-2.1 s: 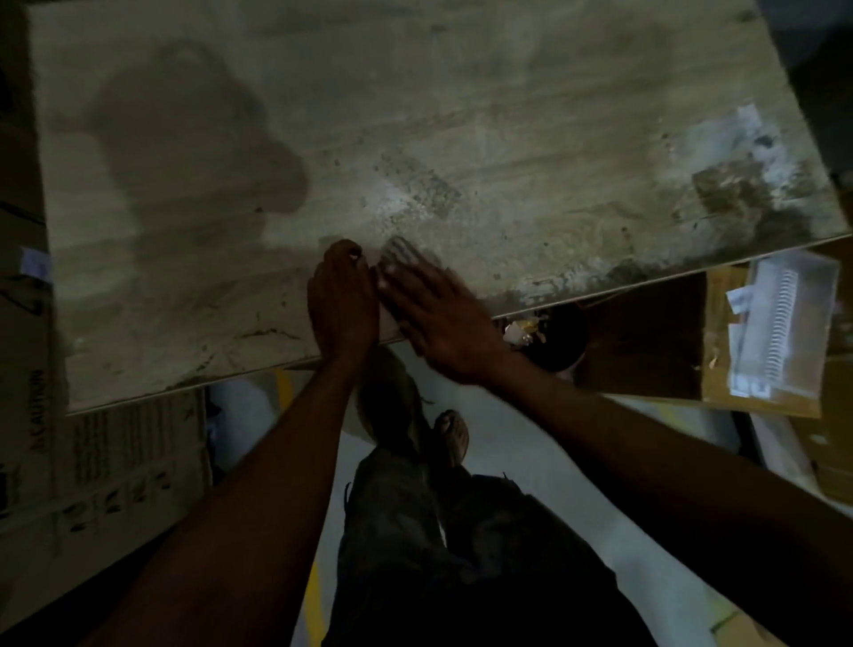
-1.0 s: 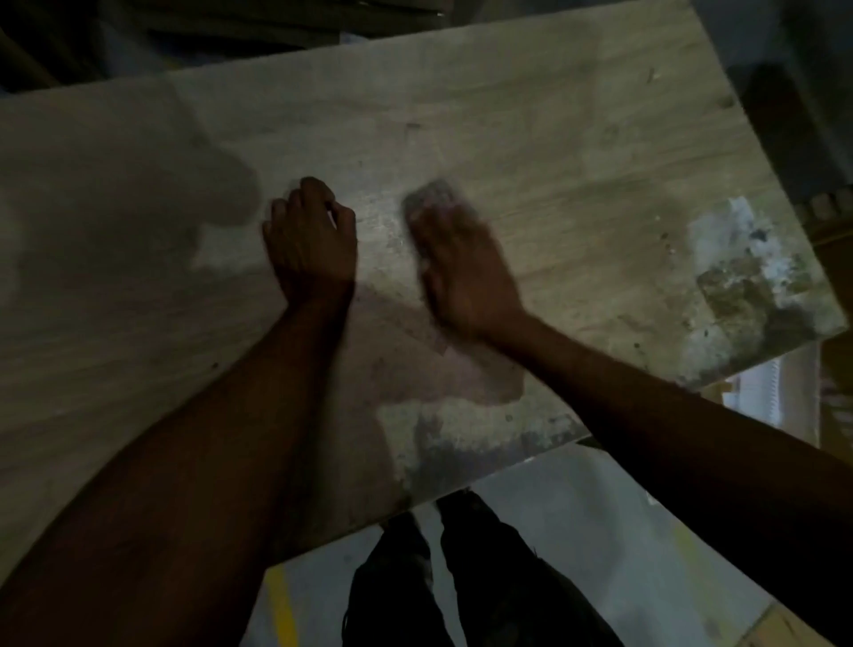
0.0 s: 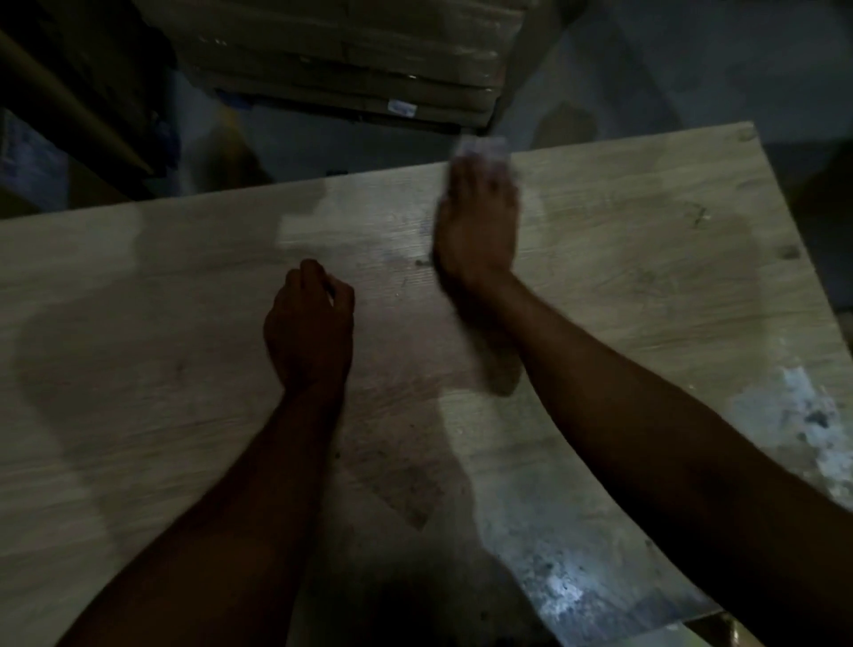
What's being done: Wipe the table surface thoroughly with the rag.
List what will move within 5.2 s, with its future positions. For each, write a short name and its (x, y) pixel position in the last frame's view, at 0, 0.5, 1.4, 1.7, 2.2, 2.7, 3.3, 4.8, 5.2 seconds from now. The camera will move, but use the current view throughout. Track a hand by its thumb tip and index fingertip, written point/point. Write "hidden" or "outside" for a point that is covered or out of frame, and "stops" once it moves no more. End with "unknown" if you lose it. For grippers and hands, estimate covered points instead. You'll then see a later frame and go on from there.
purple and white striped rag: (481, 163) (458, 192) (594, 268) (678, 307) (495, 318) (595, 288) (564, 424) (632, 489) (644, 351)
left hand: (328, 281)/(322, 289) (410, 286)/(400, 287) (403, 283)/(397, 295) (405, 290)/(395, 296) (399, 353)/(400, 347) (399, 346)/(398, 341) (410, 417)/(406, 423) (532, 537)/(514, 531) (509, 412)/(498, 409)
right hand: (441, 211)/(458, 162) (454, 241)/(448, 192) (519, 320)/(544, 275) (629, 328)/(670, 295) (476, 369)/(476, 319) (538, 317)/(565, 275) (534, 467)/(545, 411) (639, 520)/(647, 459) (628, 391)/(645, 341)

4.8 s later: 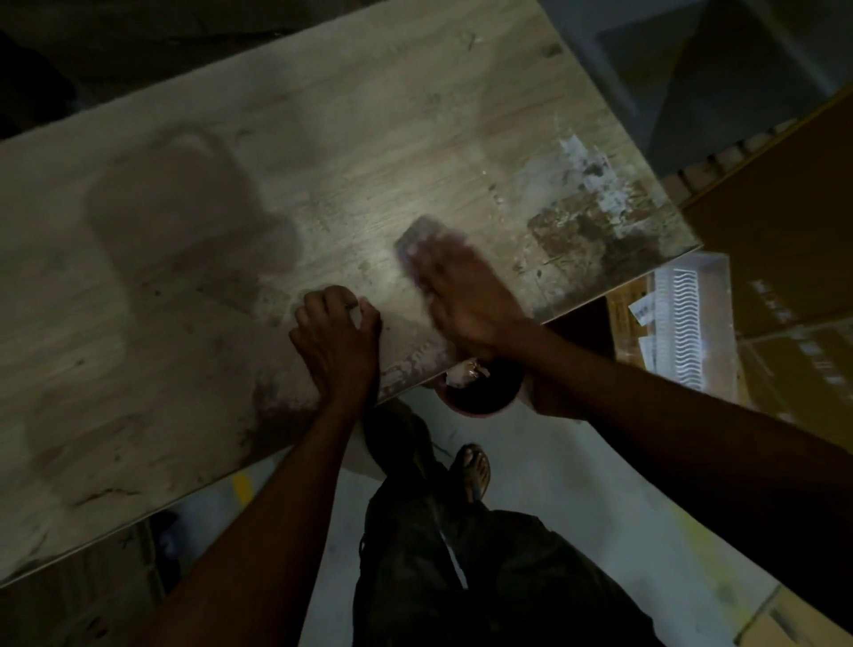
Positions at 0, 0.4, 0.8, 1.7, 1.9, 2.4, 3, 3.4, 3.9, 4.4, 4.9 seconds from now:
purple and white striped rag: (428, 245) (422, 144) (452, 54) outside (371, 10) outside outside (402, 53) (541, 25) (501, 31) (454, 108)
left hand: (361, 304)/(349, 307) (324, 218)/(321, 223) (294, 135)/(292, 133) (291, 58)/(291, 71) (309, 59)/(309, 66) (388, 56)/(385, 55) (393, 51)/(389, 58) (354, 38)/(354, 35) (376, 121)/(378, 119) (388, 118)/(382, 119) (393, 168)/(389, 161)
right hand: (439, 268)/(434, 219) (420, 180)/(424, 137) (401, 106)/(414, 69) outside (371, 48)/(361, 12) outside (446, 24)/outside (411, 91)/(398, 49) (499, 58)/(516, 23) (477, 95)/(474, 57) (460, 155)/(441, 113)

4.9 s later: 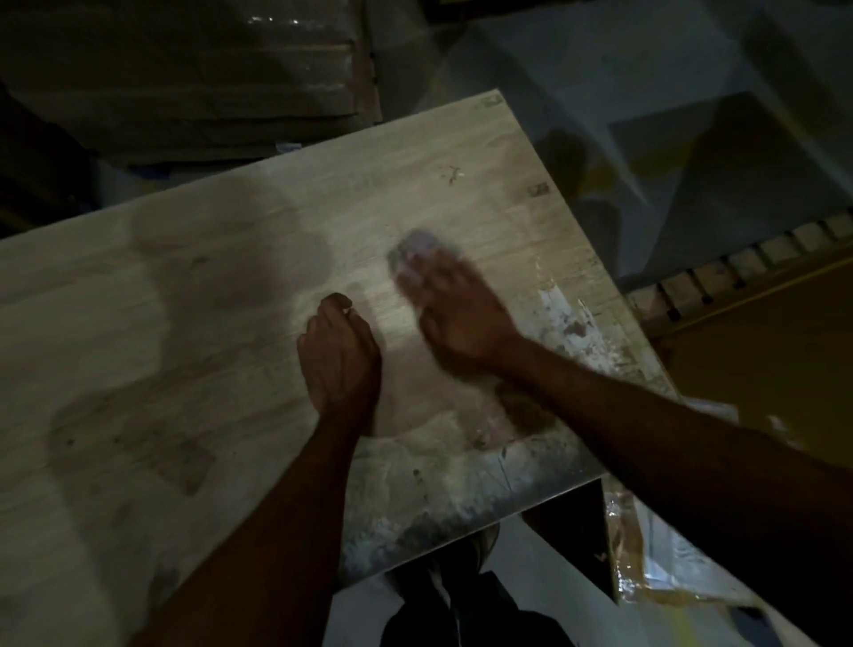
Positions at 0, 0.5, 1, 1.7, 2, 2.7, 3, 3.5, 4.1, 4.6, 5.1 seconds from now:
purple and white striped rag: (421, 257) (532, 270) (420, 357) (426, 433) (494, 422) (654, 377) (605, 352) (602, 259) (492, 215) (417, 289) (335, 455)
left hand: (348, 318)/(345, 309) (344, 370)/(339, 371) (351, 374)/(335, 369) (371, 384)/(359, 387) (382, 403)/(377, 398) (511, 415)/(510, 400) (486, 369)/(487, 360) (461, 322)/(455, 323) (431, 290)/(428, 290) (306, 367)/(318, 385) (224, 504)/(234, 524)
right hand: (425, 306)/(407, 261) (509, 307)/(524, 267) (410, 416)/(411, 358) (400, 504)/(393, 448) (482, 472)/(478, 417) (630, 420)/(632, 375) (597, 399)/(591, 350) (553, 310)/(554, 265) (475, 274)/(466, 226) (410, 335)/(413, 286) (321, 509)/(319, 452)

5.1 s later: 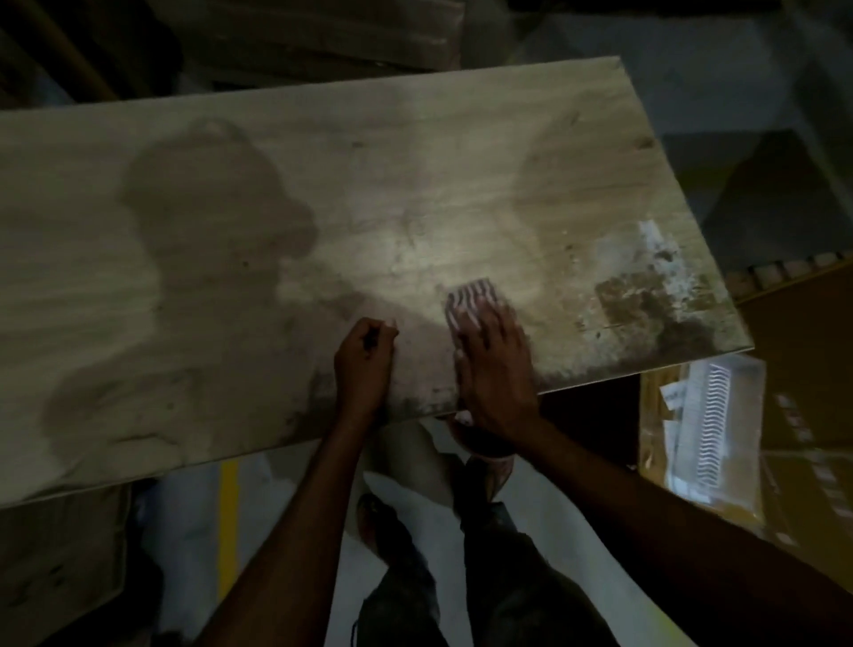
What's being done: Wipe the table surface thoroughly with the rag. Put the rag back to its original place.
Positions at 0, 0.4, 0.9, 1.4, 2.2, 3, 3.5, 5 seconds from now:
purple and white striped rag: (475, 303) (397, 325) (334, 189) (294, 314) (308, 226) (372, 260) (392, 345) hidden
left hand: (387, 321)/(388, 341) (337, 351)/(337, 350) (290, 291)/(291, 284) (245, 303)/(242, 306) (226, 245)/(227, 234) (329, 271)/(298, 237) (309, 343)/(318, 326) unknown
right hand: (456, 343)/(459, 301) (384, 376)/(385, 330) (330, 228)/(331, 194) (305, 368)/(285, 327) (304, 198)/(301, 188) (370, 243)/(361, 232) (392, 326)/(374, 311) unknown

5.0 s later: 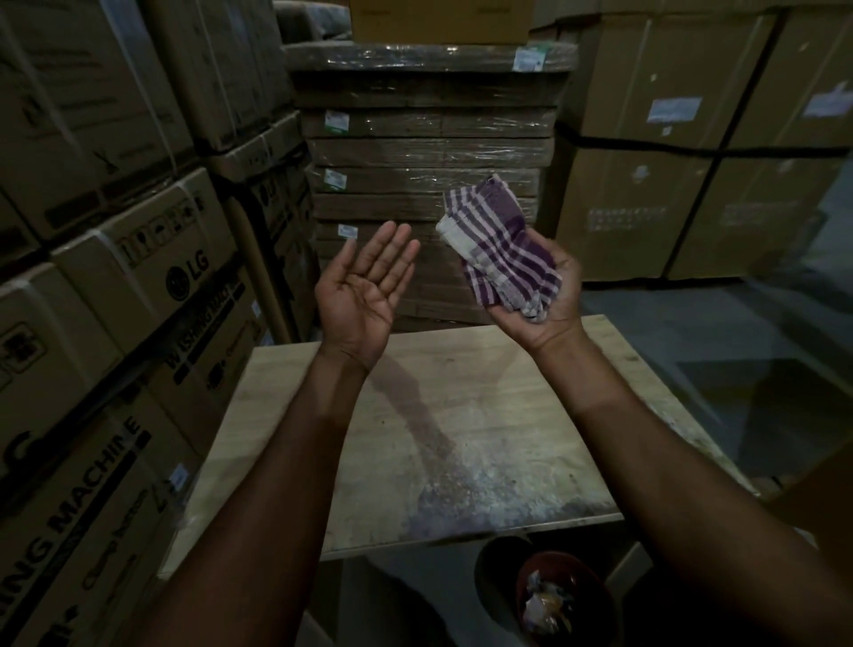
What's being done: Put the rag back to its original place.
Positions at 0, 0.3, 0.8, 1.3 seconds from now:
purple and white striped rag: (498, 248) (508, 252) (649, 372) (815, 539)
left hand: (363, 244)/(399, 231) (408, 263)/(403, 241) (596, 378)/(593, 354) (781, 542)/(770, 525)
right hand: (515, 232)/(486, 224) (516, 239)/(498, 219) (655, 371)/(644, 345) (824, 549)/(809, 527)

